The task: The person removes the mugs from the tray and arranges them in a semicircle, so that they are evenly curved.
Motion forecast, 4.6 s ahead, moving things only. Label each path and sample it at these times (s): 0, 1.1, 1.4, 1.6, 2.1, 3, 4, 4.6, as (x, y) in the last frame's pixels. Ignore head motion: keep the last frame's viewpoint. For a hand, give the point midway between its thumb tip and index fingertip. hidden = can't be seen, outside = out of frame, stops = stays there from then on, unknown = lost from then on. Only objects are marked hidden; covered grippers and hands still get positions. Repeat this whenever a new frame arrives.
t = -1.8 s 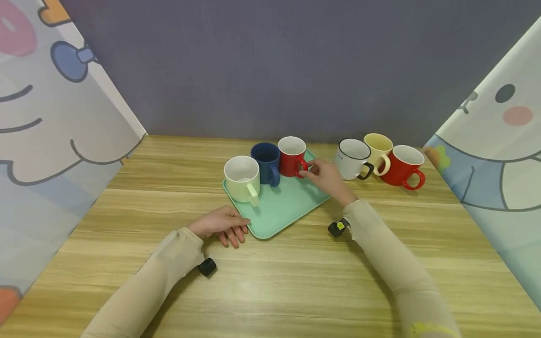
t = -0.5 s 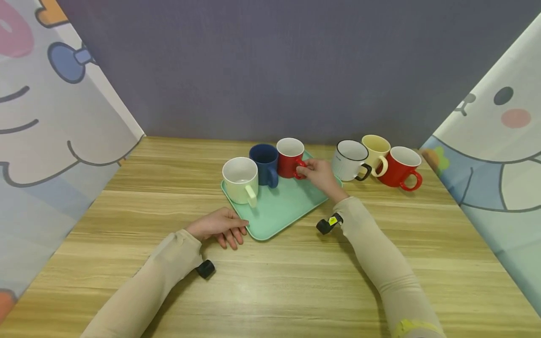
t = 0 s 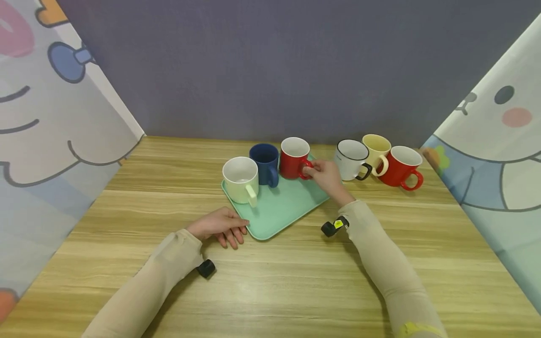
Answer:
red mug with white interior: (294, 158) (311, 160) (320, 159) (329, 161) (352, 160) (401, 161) (446, 168) (459, 175)
right hand: (306, 171) (328, 174) (337, 173) (347, 174) (374, 175) (422, 176) (467, 186) (477, 191)

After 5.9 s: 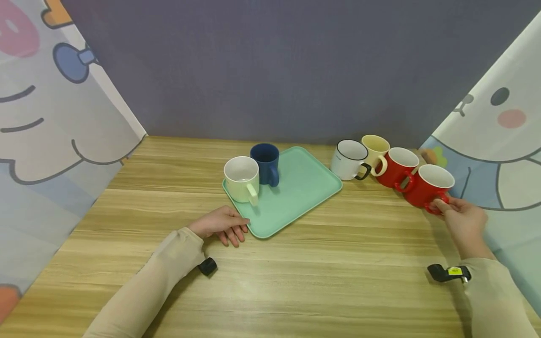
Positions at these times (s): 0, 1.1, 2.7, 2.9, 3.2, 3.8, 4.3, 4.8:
right hand: (442, 201) (440, 202) (331, 184) (315, 183) (290, 184) (269, 178) stops

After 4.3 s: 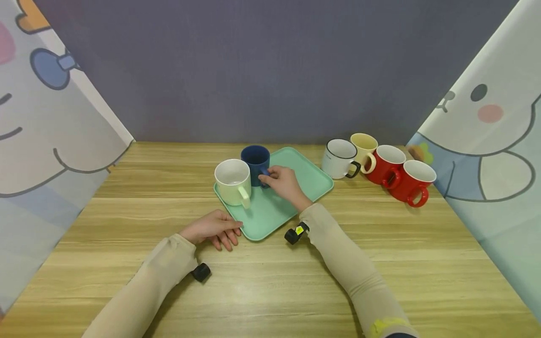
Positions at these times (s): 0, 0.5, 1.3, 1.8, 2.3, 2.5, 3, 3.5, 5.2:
dark blue mug: (255, 165) (257, 166) (272, 160) (287, 160) (309, 161) (318, 160) (338, 161) (360, 164) (444, 173)
right hand: (259, 177) (262, 177) (280, 171) (300, 172) (327, 174) (335, 172) (359, 174) (382, 178) (469, 192)

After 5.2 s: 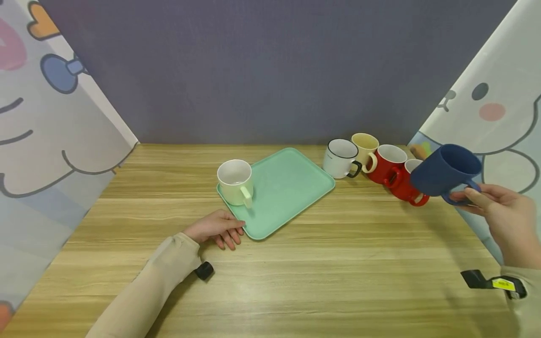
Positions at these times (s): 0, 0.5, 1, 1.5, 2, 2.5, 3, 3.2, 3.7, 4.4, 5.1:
dark blue mug: (445, 171) (456, 183) (466, 194) (452, 201) (442, 203) (434, 203) (428, 202) (425, 200) stops

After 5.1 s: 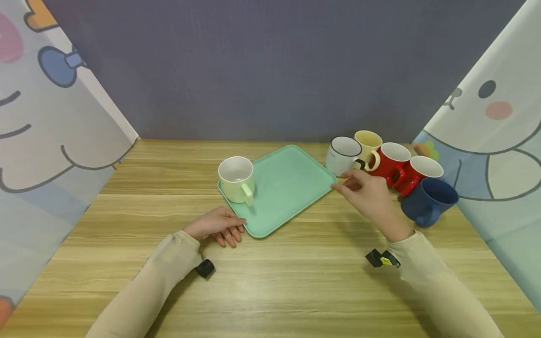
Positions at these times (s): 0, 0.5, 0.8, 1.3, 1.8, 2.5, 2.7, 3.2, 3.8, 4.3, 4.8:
pale green mug: (237, 178) (237, 178) (237, 178) (237, 178) (237, 178) (236, 178) (236, 178) (242, 176) (260, 171) (281, 170) (303, 176)
right hand: (340, 185) (288, 197) (268, 200) (246, 201) (240, 196) (240, 194) (241, 194) (252, 189) (271, 187) (296, 188) (321, 196)

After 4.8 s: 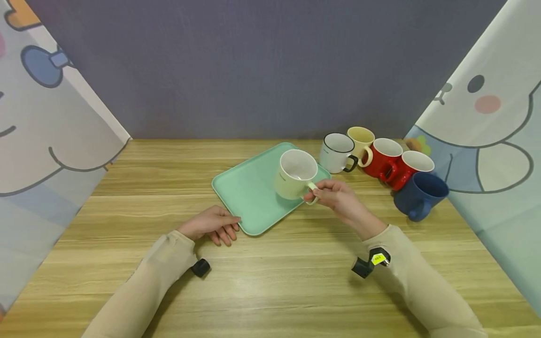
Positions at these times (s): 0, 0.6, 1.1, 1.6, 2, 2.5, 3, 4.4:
pale green mug: (297, 174) (318, 179) (338, 186) (355, 191) (366, 197) (381, 202) (391, 205) (400, 213)
right hand: (314, 194) (335, 200) (357, 207) (377, 212) (391, 220) (406, 225) (418, 229) (435, 236)

